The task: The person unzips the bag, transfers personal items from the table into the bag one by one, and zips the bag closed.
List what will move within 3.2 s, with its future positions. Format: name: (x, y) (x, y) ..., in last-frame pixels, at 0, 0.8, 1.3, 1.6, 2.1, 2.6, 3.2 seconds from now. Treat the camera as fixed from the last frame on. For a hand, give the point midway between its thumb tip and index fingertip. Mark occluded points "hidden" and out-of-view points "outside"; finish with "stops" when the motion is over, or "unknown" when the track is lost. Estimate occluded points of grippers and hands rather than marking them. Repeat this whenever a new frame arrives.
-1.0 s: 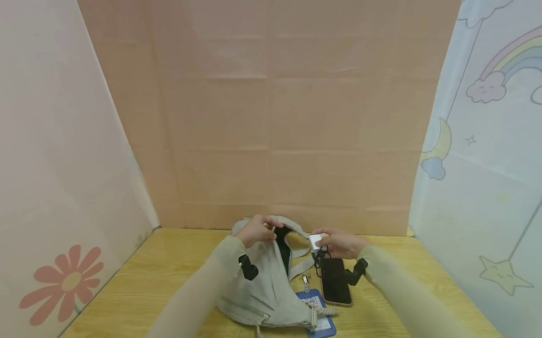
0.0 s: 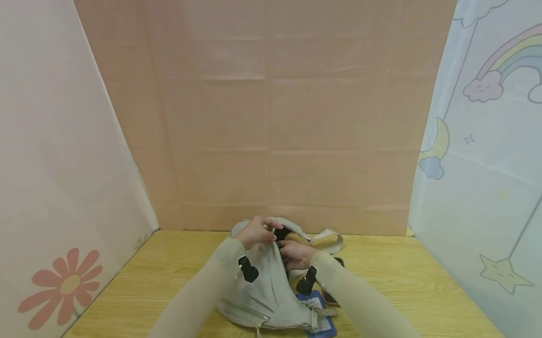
right hand: (275, 254) (278, 265) (277, 264) (276, 264) (276, 267) (281, 264) unknown

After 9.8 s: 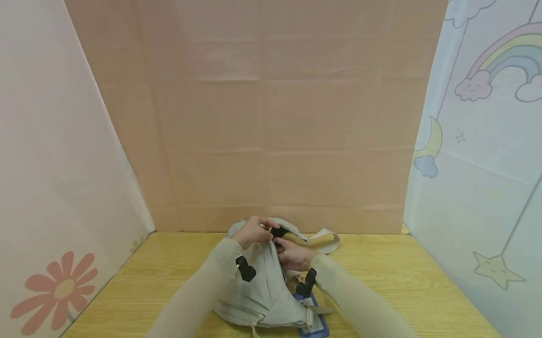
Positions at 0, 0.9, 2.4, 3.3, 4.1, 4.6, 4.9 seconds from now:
right hand: (274, 255) (277, 256) (270, 271) (312, 250) (308, 280) (306, 285) (305, 287)

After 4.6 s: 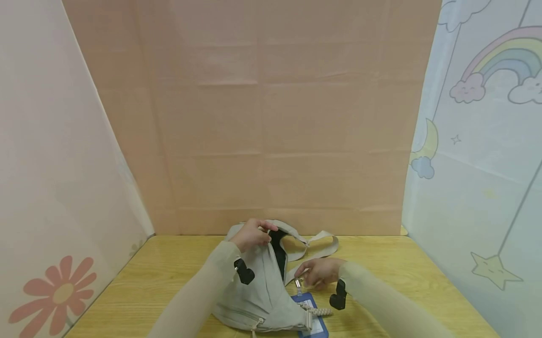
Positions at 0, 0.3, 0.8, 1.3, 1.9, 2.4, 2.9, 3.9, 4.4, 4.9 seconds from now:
blue ID badge holder with clip: (308, 316) (308, 316) (308, 317) (309, 316) (309, 306) (309, 282) (301, 253) (280, 264) hidden hidden
right hand: (305, 286) (305, 289) (303, 290) (306, 286) (312, 274) (320, 253) (323, 239) (281, 253) (276, 248) (267, 265)

